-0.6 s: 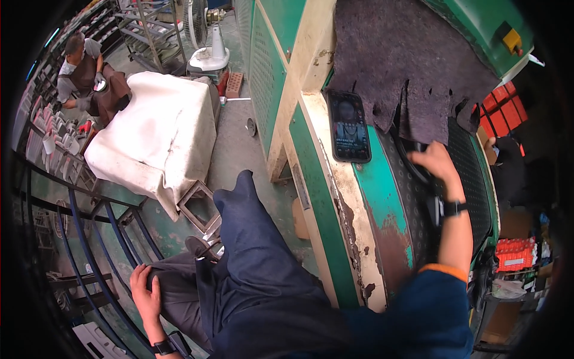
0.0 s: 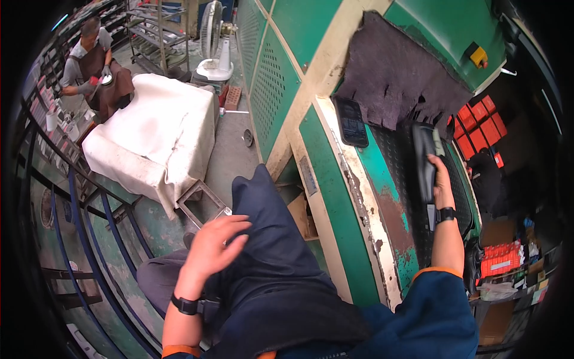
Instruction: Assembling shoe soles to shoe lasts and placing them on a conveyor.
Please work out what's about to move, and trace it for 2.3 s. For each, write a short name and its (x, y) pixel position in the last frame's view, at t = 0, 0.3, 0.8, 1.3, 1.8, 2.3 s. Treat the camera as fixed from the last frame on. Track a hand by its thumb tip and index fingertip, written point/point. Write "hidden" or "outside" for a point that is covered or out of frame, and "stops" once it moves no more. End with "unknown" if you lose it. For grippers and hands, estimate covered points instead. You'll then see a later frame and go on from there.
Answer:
black shoe on a last with dark treaded sole: (425, 162) (420, 156) (220, 261) (214, 269) (209, 271) (211, 287)
left hand: (243, 239)/(247, 225) (264, 243)/(275, 187) (199, 266)/(227, 260) (177, 233)/(182, 229) (174, 219)/(190, 214) (177, 245)/(187, 243)
right hand: (430, 155)/(425, 154) (437, 146)/(407, 123) (225, 209)/(221, 216) (202, 221)/(199, 225) (191, 233)/(186, 239) (187, 249)/(187, 252)

